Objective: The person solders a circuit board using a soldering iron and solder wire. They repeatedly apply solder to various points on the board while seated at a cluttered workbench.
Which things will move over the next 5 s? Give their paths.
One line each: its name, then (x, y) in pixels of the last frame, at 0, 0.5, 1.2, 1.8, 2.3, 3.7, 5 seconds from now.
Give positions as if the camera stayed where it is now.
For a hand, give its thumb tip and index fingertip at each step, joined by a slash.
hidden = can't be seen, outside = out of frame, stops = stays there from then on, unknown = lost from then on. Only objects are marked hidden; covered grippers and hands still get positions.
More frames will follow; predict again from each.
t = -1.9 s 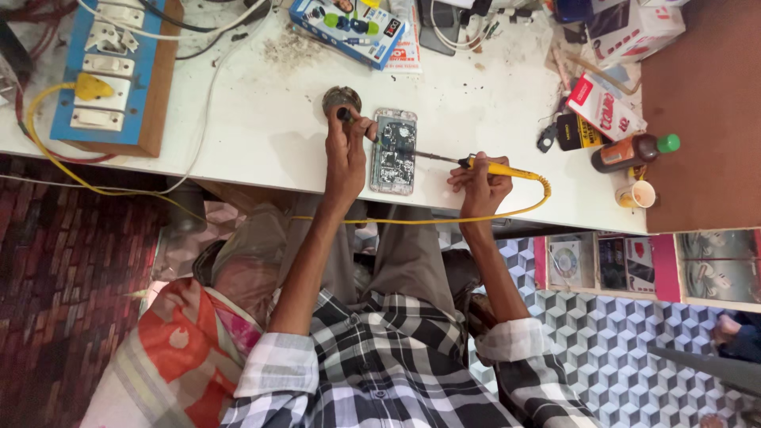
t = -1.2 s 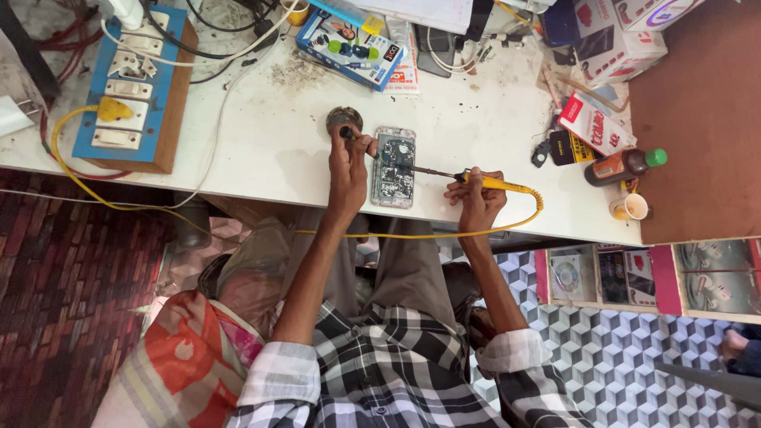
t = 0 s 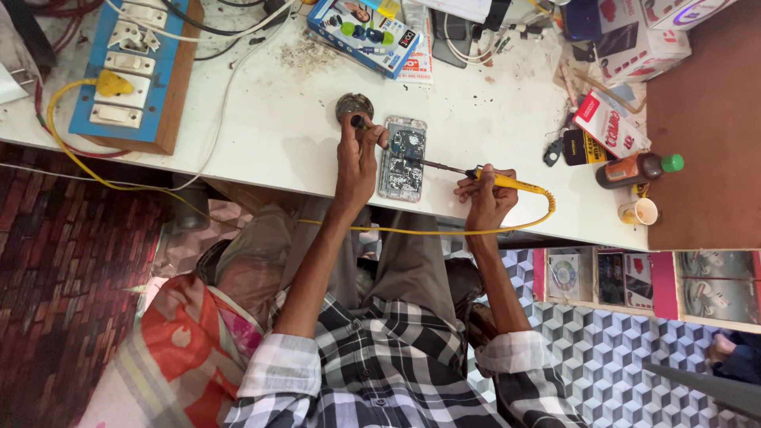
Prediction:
yellow soldering iron: (483, 176) (483, 175) (482, 178) (482, 177) (482, 175) (498, 168) (509, 167)
black and green screwdriver: (366, 128) (365, 130) (365, 130) (364, 129) (364, 128) (432, 321) (356, 123)
left hand: (375, 126)/(372, 129) (373, 129)/(371, 128) (376, 129)/(373, 131) (376, 129)/(372, 125) (374, 127)/(371, 131) (450, 235)/(445, 229) (353, 116)/(340, 103)
right hand: (490, 165)/(486, 176) (489, 166)/(484, 176) (487, 168)/(487, 182) (487, 167)/(485, 178) (489, 166)/(484, 177) (506, 169)/(499, 165) (522, 170)/(507, 167)

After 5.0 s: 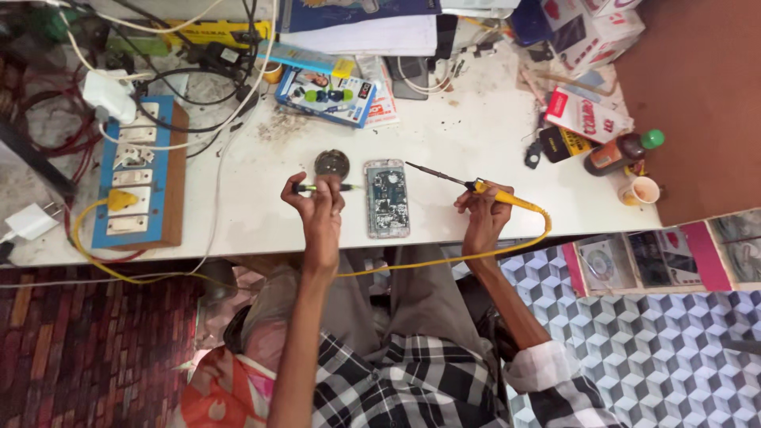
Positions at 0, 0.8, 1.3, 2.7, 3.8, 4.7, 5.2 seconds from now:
yellow soldering iron: (483, 188) (470, 200) (470, 199) (464, 196) (452, 172) (459, 192) (459, 193)
black and green screwdriver: (326, 187) (344, 185) (346, 189) (344, 190) (342, 194) stops
left hand: (320, 182)/(308, 174) (352, 182)/(349, 174) (352, 185)/(347, 176) (352, 186)/(347, 184) (350, 190)/(344, 191) stops
right hand: (495, 188)/(482, 188) (477, 188)/(474, 200) (475, 187)/(473, 200) (471, 187)/(471, 200) (445, 165)/(445, 176) (464, 181)/(463, 196) (465, 181)/(463, 193)

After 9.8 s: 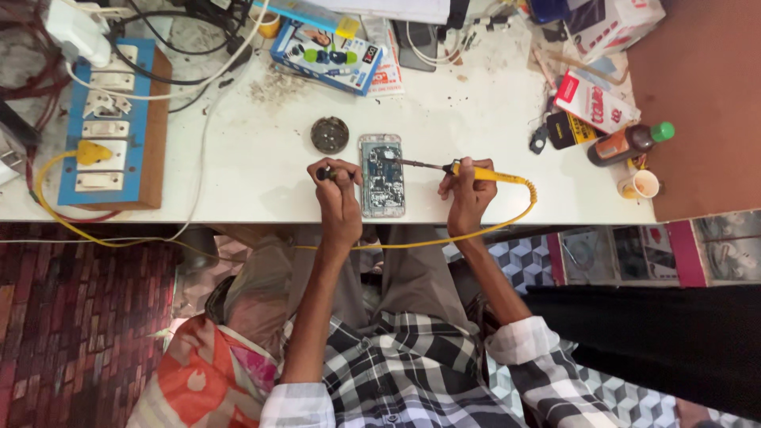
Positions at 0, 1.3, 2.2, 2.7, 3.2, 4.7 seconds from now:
yellow soldering iron: (460, 170) (450, 168) (450, 169) (468, 176) (473, 187) (466, 187)
black and green screwdriver: (335, 176) (336, 174) (338, 174) (350, 168) (339, 162) (341, 162)
left hand: (341, 170)/(340, 169) (346, 168)/(342, 172) (347, 169)/(344, 171) (356, 162)/(353, 161) (349, 159)/(346, 147) (354, 157)/(356, 154)
right hand: (468, 160)/(465, 170) (455, 158)/(453, 169) (455, 158)/(454, 168) (472, 171)/(467, 174) (484, 174)/(473, 187) (470, 174)/(471, 184)

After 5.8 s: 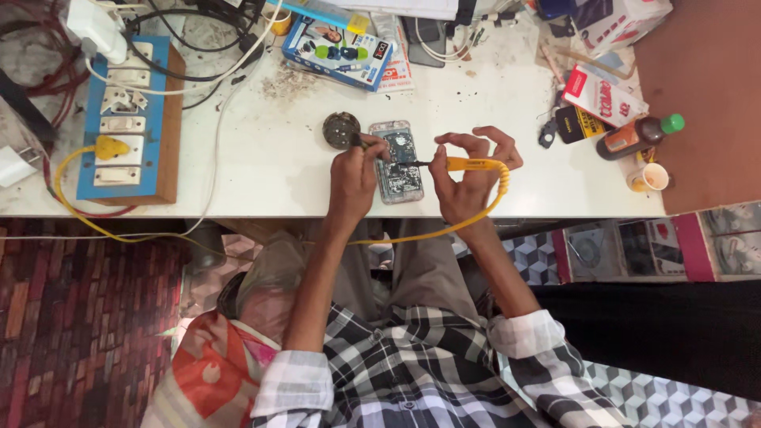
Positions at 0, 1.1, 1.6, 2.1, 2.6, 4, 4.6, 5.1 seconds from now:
yellow soldering iron: (452, 164) (443, 168) (442, 178) (443, 179) (451, 174) (470, 177) (462, 175) (468, 167)
black and green screwdriver: (366, 146) (357, 147) (372, 166) (365, 158) (366, 147) (360, 146) stops
left hand: (375, 145)/(382, 141) (363, 143)/(371, 136) (372, 165)/(381, 154) (371, 159)/(377, 151) (370, 146)/(380, 141) (366, 144)/(371, 147) (363, 143)/(370, 149) (361, 145)/(367, 151)
right hand: (439, 152)/(448, 140) (428, 150)/(440, 168) (434, 163)/(440, 184) (439, 160)/(446, 183) (436, 159)/(447, 175) (478, 160)/(468, 175) (465, 158)/(459, 174) (473, 150)/(468, 174)

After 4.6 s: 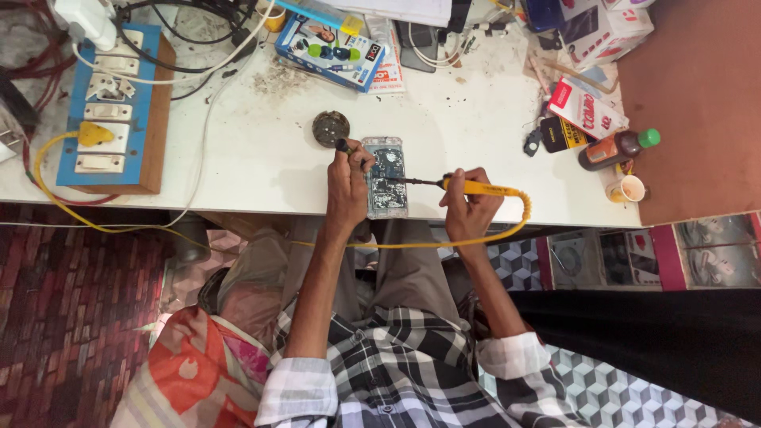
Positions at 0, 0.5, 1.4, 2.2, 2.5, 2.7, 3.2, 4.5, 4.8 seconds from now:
yellow soldering iron: (453, 184) (459, 176) (469, 183) (467, 184) (466, 184) (472, 178) (467, 171) (474, 185) (470, 185)
right hand: (457, 167)/(450, 183) (464, 160)/(459, 182) (481, 171)/(466, 183) (478, 172)/(465, 185) (475, 170)/(465, 185) (484, 172)/(473, 176) (468, 171)/(461, 172) (478, 175)/(471, 188) (474, 174)/(469, 187)

